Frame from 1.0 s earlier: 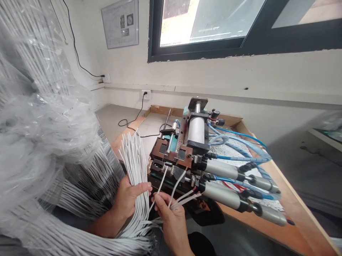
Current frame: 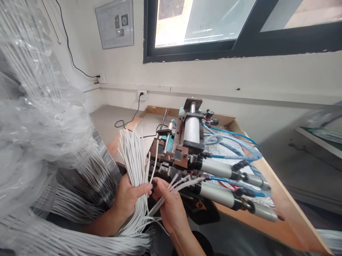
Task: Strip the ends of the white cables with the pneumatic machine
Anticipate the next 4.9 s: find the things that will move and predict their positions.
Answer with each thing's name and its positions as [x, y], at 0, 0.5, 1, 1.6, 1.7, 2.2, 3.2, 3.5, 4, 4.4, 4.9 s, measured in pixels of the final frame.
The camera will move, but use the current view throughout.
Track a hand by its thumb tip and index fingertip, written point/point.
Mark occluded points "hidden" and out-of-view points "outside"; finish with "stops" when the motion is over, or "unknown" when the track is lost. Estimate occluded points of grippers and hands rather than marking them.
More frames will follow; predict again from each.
bundle of white cables: [139, 188] [138, 196] [137, 195] [137, 188] [137, 185] [138, 185] [138, 192] [139, 195] [139, 194] [139, 187] [139, 187]
bunch of stripped white cables: [171, 191] [173, 195] [167, 198] [174, 194] [175, 190] [172, 186] [175, 189] [167, 192] [167, 205] [175, 193] [171, 187]
single white cable: [154, 169] [161, 176] [169, 177] hidden hidden hidden hidden hidden hidden hidden hidden
single white cable: hidden hidden [153, 180] [161, 176] [162, 172] [160, 169] hidden hidden hidden hidden hidden
single white cable: hidden hidden hidden hidden hidden [152, 164] [162, 171] [167, 176] hidden hidden hidden
single white cable: hidden hidden hidden hidden hidden hidden hidden [154, 176] [152, 183] [161, 173] [161, 172]
left hand: [151, 185]/[147, 181] [149, 192]/[145, 188] [150, 194]/[145, 190] [147, 182]/[144, 178] [148, 181]/[144, 177] [150, 183]/[146, 180] [150, 191]/[145, 187] [151, 196]/[149, 190] [149, 191]/[146, 186] [149, 182]/[145, 177] [151, 184]/[146, 181]
right hand: [159, 179]/[154, 178] [160, 183]/[156, 185] [150, 189]/[147, 189] [159, 184]/[157, 184] [160, 180]/[159, 180] [159, 177]/[157, 178] [161, 179]/[158, 182] [152, 184]/[148, 186] [150, 197]/[148, 198] [160, 183]/[158, 186] [158, 179]/[154, 178]

